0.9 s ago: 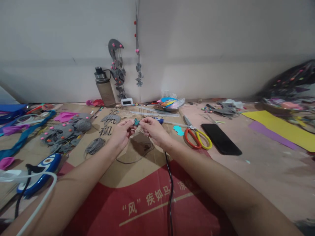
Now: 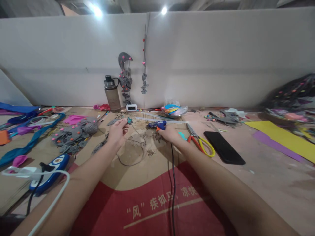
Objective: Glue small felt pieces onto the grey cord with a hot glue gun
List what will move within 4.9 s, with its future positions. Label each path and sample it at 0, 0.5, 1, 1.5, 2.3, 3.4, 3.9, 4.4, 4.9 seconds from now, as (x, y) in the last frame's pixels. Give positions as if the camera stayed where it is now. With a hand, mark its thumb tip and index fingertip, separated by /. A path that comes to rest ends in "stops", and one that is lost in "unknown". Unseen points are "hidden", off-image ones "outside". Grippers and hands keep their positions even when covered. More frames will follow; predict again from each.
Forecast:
blue hot glue gun: (159, 125) (150, 118) (147, 121) (147, 122) (147, 122) (150, 123) (158, 125) (163, 131) (163, 131)
grey cord with teal felt piece: (129, 121) (127, 120) (129, 121) (129, 121) (129, 121) (129, 122) (132, 122) (137, 123) (139, 124)
left hand: (128, 119)/(126, 120) (126, 119)/(123, 121) (127, 119)/(125, 121) (128, 119)/(126, 121) (128, 119)/(126, 121) (127, 121)/(125, 122) (130, 120)/(129, 122) (135, 123)/(135, 121) (138, 122)/(137, 123)
right hand: (159, 130)/(160, 131) (148, 129)/(146, 123) (146, 130)/(144, 126) (146, 130)/(144, 124) (146, 130)/(144, 124) (149, 130)/(149, 127) (157, 127)/(162, 130) (136, 125)/(142, 120) (142, 123)/(141, 124)

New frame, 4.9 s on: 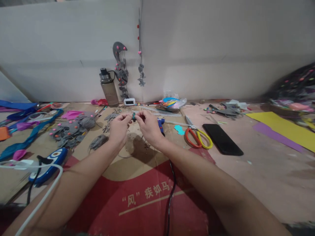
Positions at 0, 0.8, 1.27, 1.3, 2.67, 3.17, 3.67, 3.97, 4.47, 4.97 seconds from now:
grey cord with teal felt piece: (134, 117) (135, 118) (136, 118) (137, 118) (138, 125) (136, 128) stops
left hand: (133, 115)/(132, 116) (134, 116)/(134, 117) (136, 116)/(135, 118) (136, 116)/(135, 118) (132, 121)/(134, 122) (129, 123)/(130, 125) unknown
right hand: (136, 116)/(136, 117) (138, 116)/(138, 119) (138, 116)/(139, 117) (138, 116)/(139, 118) (139, 124)/(143, 126) (138, 126)/(140, 128) stops

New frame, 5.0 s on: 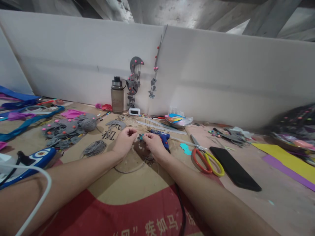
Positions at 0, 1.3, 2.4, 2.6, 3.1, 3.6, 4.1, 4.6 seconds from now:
blue hot glue gun: (163, 137) (163, 137) (163, 137) (163, 137) (163, 137) (161, 136) (161, 127) (157, 129)
grey cord with teal felt piece: (141, 137) (141, 138) (142, 137) (141, 137) (136, 133) (135, 132) (134, 131) (132, 130)
left hand: (138, 134)/(136, 132) (140, 138)/(141, 138) (142, 134)/(143, 135) (142, 135)/(141, 136) (137, 130)/(135, 131) (136, 130)/(134, 132) (135, 130)/(133, 131) (132, 128)/(130, 129)
right hand: (142, 137)/(143, 139) (141, 138)/(142, 141) (144, 135)/(144, 137) (143, 136)/(143, 137) (143, 137)/(140, 133) (160, 134)/(166, 132) (159, 134)/(159, 133) unknown

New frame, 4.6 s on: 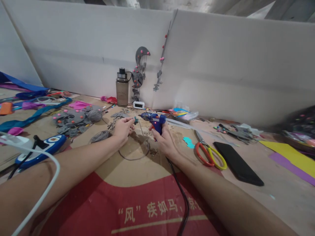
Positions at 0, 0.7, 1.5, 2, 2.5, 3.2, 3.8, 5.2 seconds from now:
blue hot glue gun: (160, 121) (153, 124) (153, 124) (153, 124) (159, 122) (169, 130) stops
grey cord with teal felt piece: (136, 121) (137, 122) (137, 122) (137, 122) (136, 121) (143, 124) (145, 126) (150, 129)
left hand: (136, 119)/(134, 121) (137, 120)/(135, 121) (136, 120)/(135, 121) (137, 120)/(135, 122) (136, 120)/(134, 121) (143, 122)/(141, 122) (145, 124)/(144, 124) (150, 129)/(150, 128)

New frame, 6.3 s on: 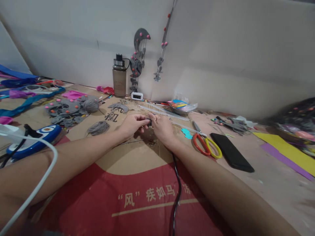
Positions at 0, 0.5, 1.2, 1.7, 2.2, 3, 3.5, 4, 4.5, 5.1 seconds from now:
right hand: (149, 113)/(150, 125) (147, 113)/(149, 126) (148, 120)/(148, 119) stops

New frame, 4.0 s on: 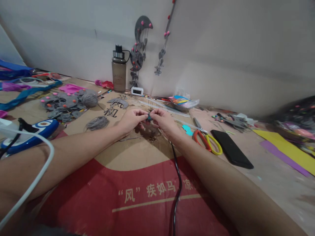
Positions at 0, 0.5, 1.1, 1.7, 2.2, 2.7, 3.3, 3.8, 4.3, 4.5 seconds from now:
blue hot glue gun: hidden hidden hidden (163, 118) (164, 105) (164, 109) (160, 102) (158, 104) (163, 103) (165, 107)
grey cord with teal felt piece: (149, 118) (149, 117) (148, 117) (145, 114) (144, 113) (141, 110) (138, 109) stops
left hand: (150, 116)/(150, 116) (149, 116)/(150, 116) (149, 115)/(148, 115) (145, 112)/(143, 112) (142, 111)/(142, 110) (141, 109)/(139, 108) (138, 108)/(137, 107) stops
right hand: (149, 114)/(152, 115) (150, 115)/(152, 115) (150, 116)/(151, 115) (161, 111)/(167, 117) (163, 113)/(163, 113) (161, 115)/(164, 112) (160, 115)/(159, 104) (159, 116)/(157, 104) (161, 114)/(163, 108) (163, 116)/(164, 112)

